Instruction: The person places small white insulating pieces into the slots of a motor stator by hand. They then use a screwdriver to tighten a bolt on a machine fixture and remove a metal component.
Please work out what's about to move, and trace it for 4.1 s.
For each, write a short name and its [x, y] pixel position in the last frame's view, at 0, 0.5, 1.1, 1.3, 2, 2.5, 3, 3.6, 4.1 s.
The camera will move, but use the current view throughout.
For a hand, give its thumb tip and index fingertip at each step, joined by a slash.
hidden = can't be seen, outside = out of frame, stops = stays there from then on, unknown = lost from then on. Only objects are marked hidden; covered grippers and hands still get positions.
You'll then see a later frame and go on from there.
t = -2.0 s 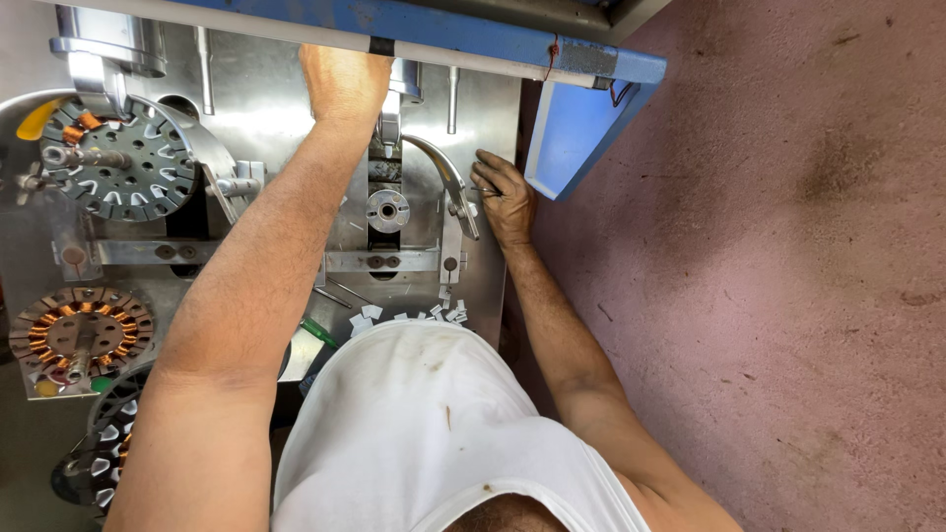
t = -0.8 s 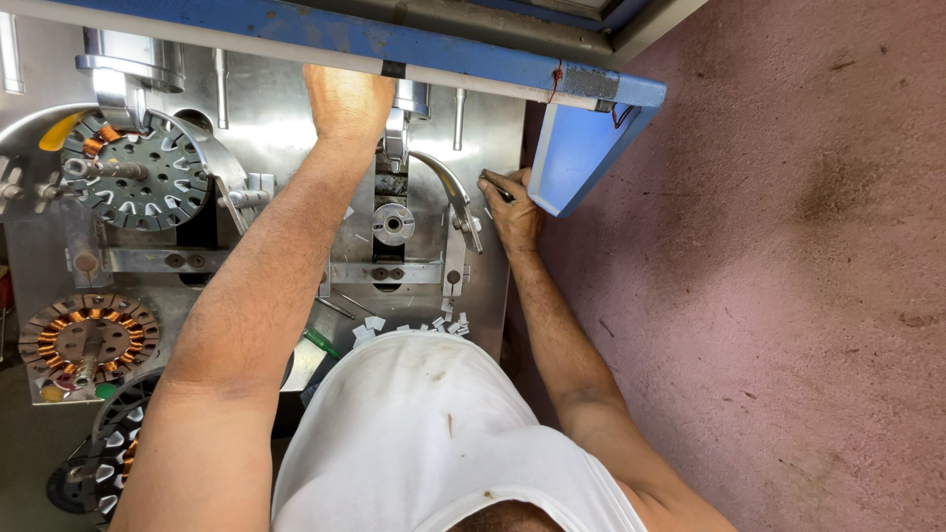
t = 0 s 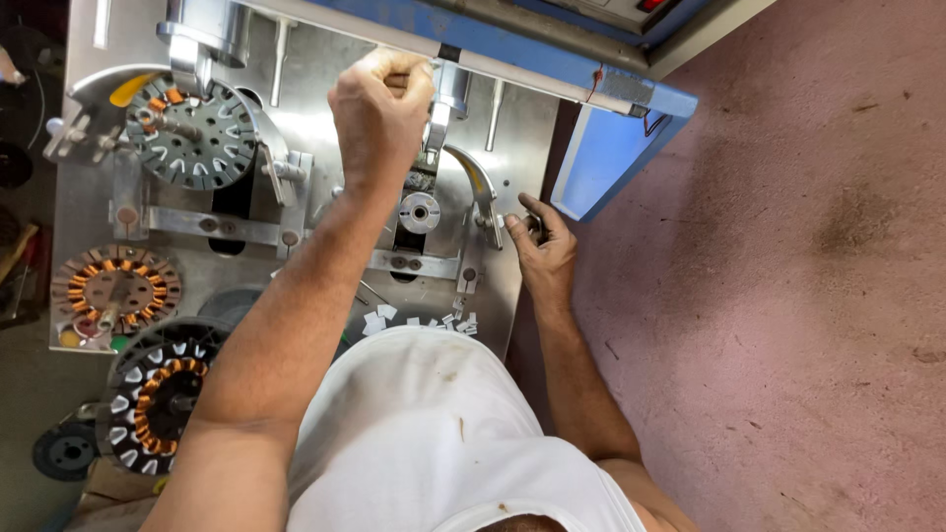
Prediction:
shiny cylindrical metal component: [445, 100] [445, 100] [445, 100] [445, 100] [439, 80] [442, 87] [452, 107] [390, 325] [388, 347]
small L-shaped hex key: [534, 226] [451, 298] [438, 221] [433, 196] [419, 114] [427, 161] [436, 219] [415, 370] [416, 339]
left hand: [423, 58]/[422, 65] [341, 330]/[338, 319] [316, 339]/[310, 334] [337, 344]/[330, 336] [465, 58]/[431, 66] [470, 68]/[434, 74] [475, 118]/[448, 104] [336, 336]/[381, 350] [341, 357]/[382, 357]
right hand: [509, 215]/[524, 195] [442, 307]/[431, 282] [426, 320]/[420, 303] [415, 325]/[409, 309] [424, 124]/[414, 145] [428, 130]/[421, 148] [391, 226]/[429, 208] [381, 374]/[398, 366] [363, 396]/[376, 388]

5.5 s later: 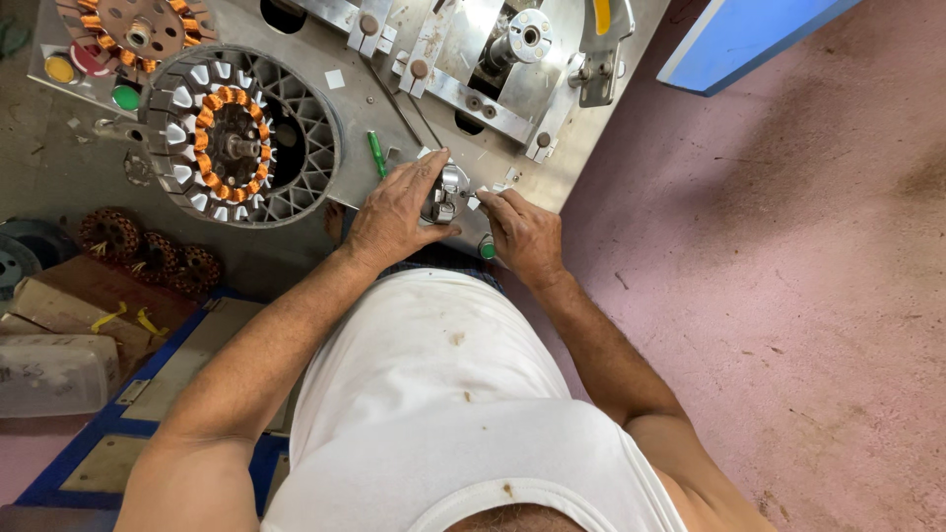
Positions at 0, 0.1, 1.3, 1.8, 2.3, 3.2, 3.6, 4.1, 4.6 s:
shiny cylindrical metal component: [445, 194] [446, 193] [437, 194] [465, 199] [465, 196] [465, 191] [465, 183] [467, 188] [470, 194]
small L-shaped hex key: hidden hidden [477, 186] [480, 198] [487, 189] [480, 193] [480, 186] [486, 186] [558, 184]
left hand: [458, 236]/[442, 152] [455, 233]/[442, 151] [451, 224]/[445, 151] [462, 201]/[457, 189] [456, 199]/[455, 185] [458, 198]/[457, 189] [464, 196]/[464, 177] [461, 193]/[465, 178] [483, 204]/[473, 197]
right hand: [481, 207]/[479, 191] [474, 211]/[475, 196] [475, 190]/[476, 181] [462, 203]/[475, 194] [472, 204]/[496, 178] [467, 203]/[480, 188] [460, 200]/[477, 183] [476, 198]/[490, 172] [544, 201]/[548, 191]

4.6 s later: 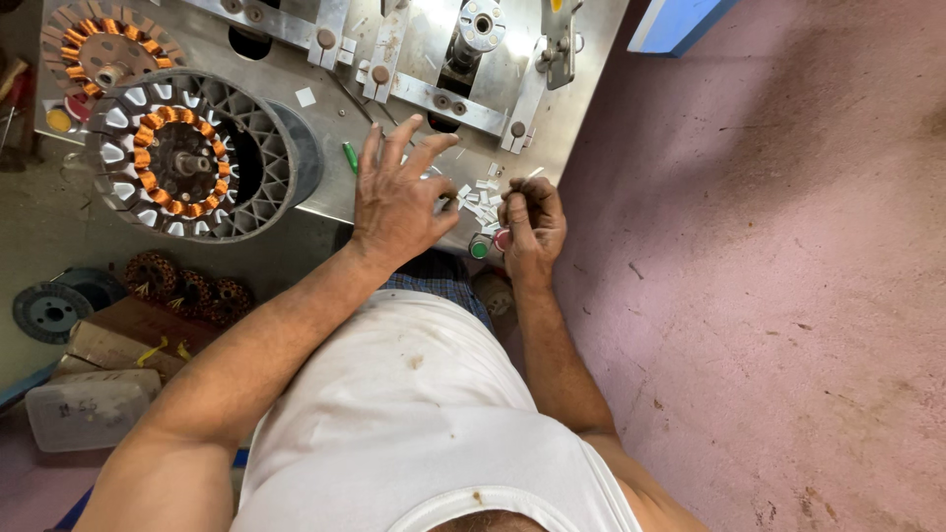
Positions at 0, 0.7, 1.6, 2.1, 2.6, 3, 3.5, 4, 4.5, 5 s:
shiny cylindrical metal component: [440, 199] [418, 193] [420, 194] [404, 191] [398, 199] [393, 202] stops
small L-shaped hex key: [528, 177] [532, 180] [452, 223] [411, 218] [408, 224] [407, 226] [412, 228] [418, 230] [400, 241] [415, 242]
left hand: [455, 208]/[444, 202] [450, 198]/[445, 182] [422, 235]/[426, 161] [410, 219]/[397, 158] [409, 223]/[402, 167] [403, 225]/[400, 175] [404, 239]/[404, 178] [404, 240]/[404, 179] [407, 235]/[404, 179] [408, 243]/[405, 182]
right hand: [516, 197]/[519, 187] [506, 186]/[509, 177] [449, 228]/[449, 213] [415, 224]/[419, 210] [413, 230]/[417, 217] [410, 230]/[413, 218] [432, 226]/[418, 215] [416, 232]/[424, 218] [400, 238]/[420, 221] [404, 232]/[413, 221]

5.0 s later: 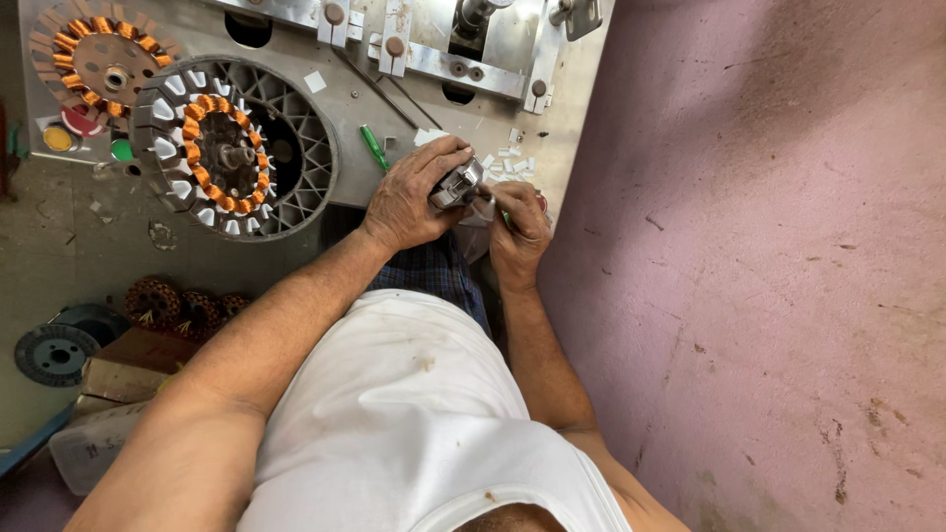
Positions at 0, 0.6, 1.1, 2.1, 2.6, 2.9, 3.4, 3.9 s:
shiny cylindrical metal component: [458, 183] [458, 186] [458, 183] [467, 180] [473, 188] [491, 199] [462, 188] [493, 151]
small L-shaped hex key: [497, 205] [494, 209] [495, 208] [591, 140] [564, 109] [575, 111] hidden hidden
left hand: [474, 216]/[470, 154] [475, 216]/[468, 156] [473, 216]/[468, 153] [471, 219]/[469, 134] [474, 214]/[487, 133] [522, 245]/[467, 134] [408, 117]/[447, 135] [472, 103]/[494, 125]
right hand: [474, 203]/[484, 190] [473, 207]/[481, 193] [468, 208]/[480, 193] [584, 144]/[590, 135] [570, 108]/[571, 94] [508, 259]/[531, 153] [478, 230]/[450, 143] [516, 143]/[490, 64]

